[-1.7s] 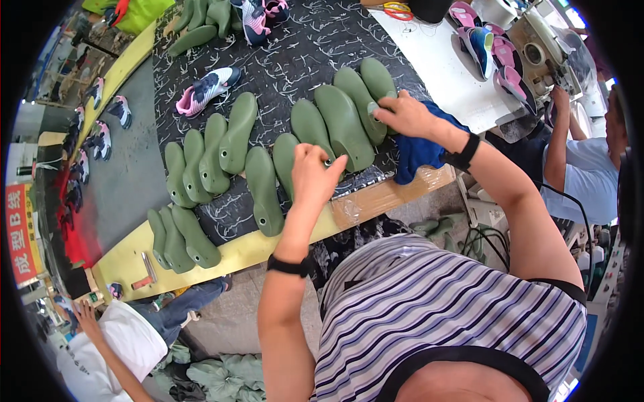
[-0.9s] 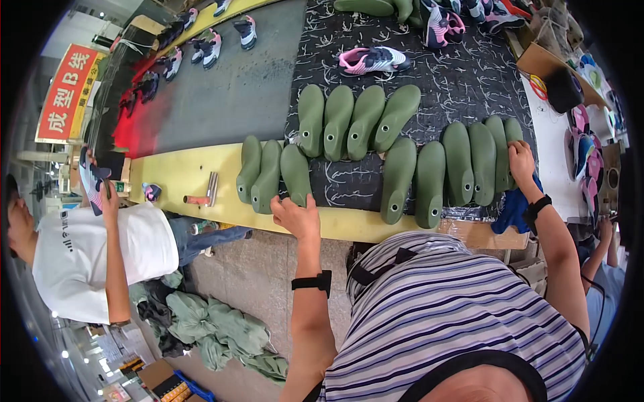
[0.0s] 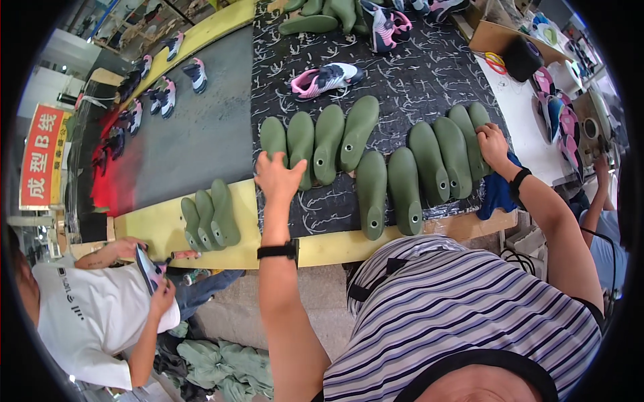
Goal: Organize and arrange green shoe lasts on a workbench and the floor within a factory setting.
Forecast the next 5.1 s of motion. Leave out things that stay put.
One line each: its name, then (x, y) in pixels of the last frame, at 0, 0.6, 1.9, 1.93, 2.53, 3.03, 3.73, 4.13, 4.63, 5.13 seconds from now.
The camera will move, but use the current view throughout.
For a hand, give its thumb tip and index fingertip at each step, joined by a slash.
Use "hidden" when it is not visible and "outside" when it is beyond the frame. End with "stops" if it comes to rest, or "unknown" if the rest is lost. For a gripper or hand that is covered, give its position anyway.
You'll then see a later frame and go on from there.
pair of green shoe lasts: (287, 147) (252, 192) stops
pair of green shoe lasts: (388, 192) (388, 192) (394, 185) (392, 185) (339, 186) (341, 181) (341, 193) stops
pair of green shoe lasts: (441, 159) (441, 159) (441, 159) (441, 159) (441, 159) (437, 159) (415, 164) (425, 167) stops
navy, white and pink sneaker upper: (149, 269) (149, 269) (149, 269) (149, 269) (149, 269) (149, 269) (236, 212) (386, 170) (529, 121) (529, 121)
left hand: (300, 162)/(278, 157) (268, 207)/(248, 214) (408, 212)/(380, 199) (421, 218)/(393, 204) (350, 210)/(330, 208) (355, 208)/(337, 206) (248, 221)/(218, 206) (393, 178)/(379, 155) (412, 199)/(401, 176) (436, 205)/(414, 174)
right hand: (485, 133)/(481, 132) (482, 134)/(479, 133) (478, 134)/(475, 132) (476, 135)/(474, 132) (467, 154)/(471, 138) (446, 165)/(456, 140) (428, 170)/(429, 148) (398, 244)/(393, 185) (510, 172)/(514, 165) (468, 156)/(480, 136)

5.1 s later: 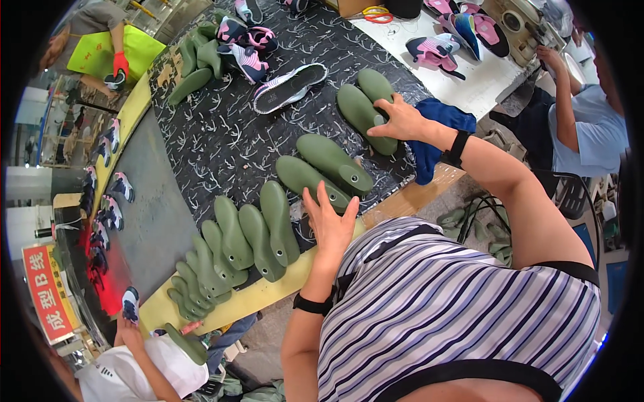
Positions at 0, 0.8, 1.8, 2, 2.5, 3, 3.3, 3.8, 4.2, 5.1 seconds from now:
pair of green shoe lasts: (324, 174) (302, 177) (309, 186) stops
pair of green shoe lasts: (371, 111) (351, 149) (354, 144) stops
pair of green shoe lasts: hidden hidden hidden (458, 285) (458, 285) (458, 285) (458, 285) (458, 285) (460, 283) (459, 269)
pair of green shoe lasts: hidden hidden hidden (463, 303) (463, 303) (463, 303) (463, 303) (463, 303) (462, 302) (465, 324)
left hand: (356, 201)/(321, 183) (338, 202)/(315, 198) (339, 202)/(313, 191) (364, 244)/(359, 228) (368, 290)/(363, 284) (424, 334)/(429, 331) (423, 327)/(419, 326) (448, 295)/(451, 290) (452, 296)/(450, 286) (452, 284)/(445, 275)
right hand: (373, 132)/(379, 102) (353, 137)/(361, 123) (400, 232)/(404, 214) (399, 292)/(404, 285) (412, 330)/(407, 329) (423, 344)/(417, 342) (441, 329)/(435, 330) (454, 308)/(456, 311) (455, 300)/(457, 306) (455, 339)/(457, 338)

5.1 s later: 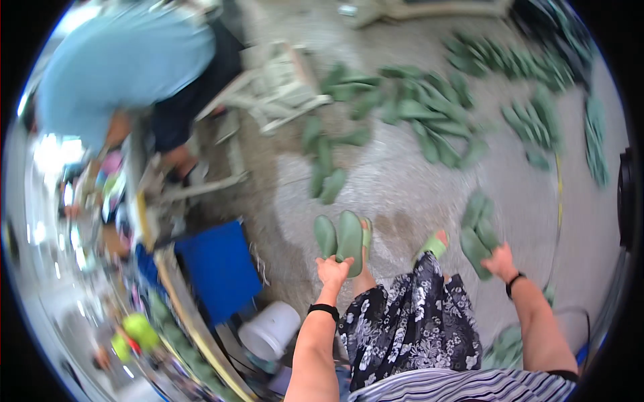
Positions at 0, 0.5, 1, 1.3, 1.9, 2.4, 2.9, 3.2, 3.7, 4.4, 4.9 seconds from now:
pair of green shoe lasts: (339, 241) (299, 346) (213, 386) (179, 380) (178, 346) (172, 349) hidden hidden hidden hidden hidden
pair of green shoe lasts: (479, 231) (467, 272) (222, 343) (160, 354) (163, 332) (166, 332) hidden hidden hidden hidden hidden
left hand: (354, 260)/(339, 260) (309, 363)/(307, 354) (226, 401)/(226, 391) (183, 388)/(184, 380) (183, 349)/(185, 349) (174, 353)/(171, 352) (268, 334)/(264, 323) (310, 317)/(312, 316) (337, 337)/(360, 321) (387, 279)/(383, 283) (429, 167)/(426, 166)
right hand: (484, 264)/(492, 254) (476, 292)/(492, 279) (226, 355)/(235, 345) (155, 355)/(162, 346) (170, 340)/(168, 331) (184, 351)/(186, 347) (305, 379)/(317, 372) (356, 351)/(363, 352) (341, 345)/(341, 343) (478, 189)/(479, 187) (477, 148)/(489, 145)

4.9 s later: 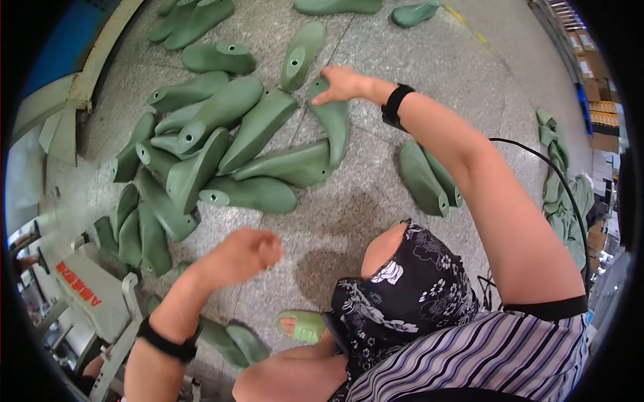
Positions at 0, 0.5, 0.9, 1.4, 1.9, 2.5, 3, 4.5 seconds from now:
green shoe last: (332, 123) (349, 166) (359, 138) (324, 143) (377, 141) (377, 141) (377, 141) (371, 108)
green shoe last: (287, 166) (284, 166) (283, 165) (304, 189) (300, 213) (299, 210) (299, 206) (298, 204)
light green shoe last: (303, 55) (303, 55) (303, 55) (303, 55) (303, 55) (290, 63) (285, 40) hidden
green shoe last: (218, 57) (218, 57) (218, 57) (218, 57) (218, 57) (218, 57) (218, 57) (344, 133)
left hand: (283, 256)/(281, 249) (291, 153)/(276, 173) (288, 144)/(272, 170) (318, 210)/(286, 193) (317, 244)/(309, 217) (321, 243)/(315, 210) (320, 238)/(313, 208) (324, 247)/(303, 204)
right hand: (311, 106)/(321, 80) (341, 139)/(339, 125) (390, 154)/(389, 123) (352, 171)/(334, 140) (318, 85)/(324, 57) (285, 75)/(299, 56) (293, 48)/(297, 44) (360, 161)/(373, 134)

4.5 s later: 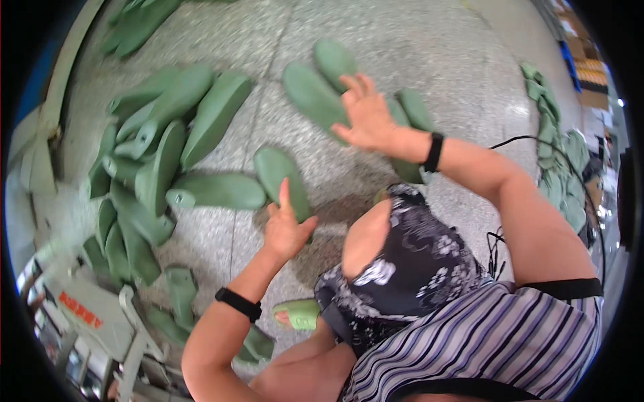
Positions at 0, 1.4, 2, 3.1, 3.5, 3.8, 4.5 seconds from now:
green shoe last: (337, 65) (352, 32) stops
green shoe last: (282, 181) (301, 166) (243, 209) stops
green shoe last: (314, 97) (329, 45) stops
green shoe last: (216, 191) (314, 137) (279, 171) stops
green shoe last: (161, 168) (161, 168) (171, 156) (159, 188) stops
green shoe last: (216, 117) (216, 117) (219, 117) (170, 177) stops
left hand: (310, 224)/(282, 181) (342, 190)/(329, 187) (167, 168)/(158, 153) (81, 226)/(84, 220) (90, 226)/(91, 221) (97, 212)/(98, 209) (142, 214)/(140, 212)
right hand: (338, 126)/(348, 95) (362, 181)/(351, 165) (222, 93)/(234, 66) (145, 332)/(130, 314) (156, 334)/(152, 323) (147, 325)/(145, 319) (158, 342)/(157, 338)

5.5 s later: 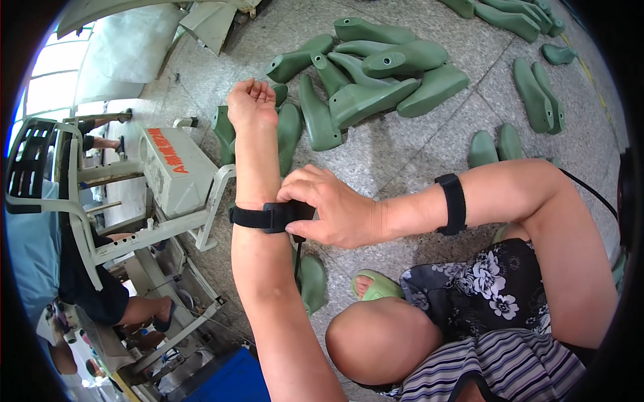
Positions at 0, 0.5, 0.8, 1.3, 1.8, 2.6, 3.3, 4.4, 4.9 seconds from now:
green shoe last: (369, 102) (369, 102) (369, 102) (376, 124) (378, 160) (424, 174) (422, 184) stops
green shoe last: (318, 117) (318, 117) (318, 117) (318, 117) (321, 112) (360, 163) (396, 196) stops
green shoe last: (434, 90) (434, 90) (434, 90) (434, 90) (434, 90) (434, 90) (434, 90) (490, 75) (491, 73)
green shoe last: (406, 58) (406, 58) (406, 58) (406, 58) (406, 58) (406, 58) (406, 58) (461, 81) (469, 81)
left hand: (247, 79)/(250, 80) (239, 81)/(240, 84) (264, 91)/(266, 93) (358, 114)/(343, 89) (322, 142)/(311, 131) (368, 186)/(371, 179) (385, 128)/(380, 109) (476, 128)/(457, 101) (337, 143)/(333, 128)
right hand: (295, 228)/(280, 199) (315, 239)/(294, 225) (309, 222)/(293, 218) (387, 130)/(376, 117) (402, 150)/(392, 143) (431, 182)/(443, 174) (449, 137)/(454, 99) (474, 93)/(469, 79) (432, 87)/(429, 60)

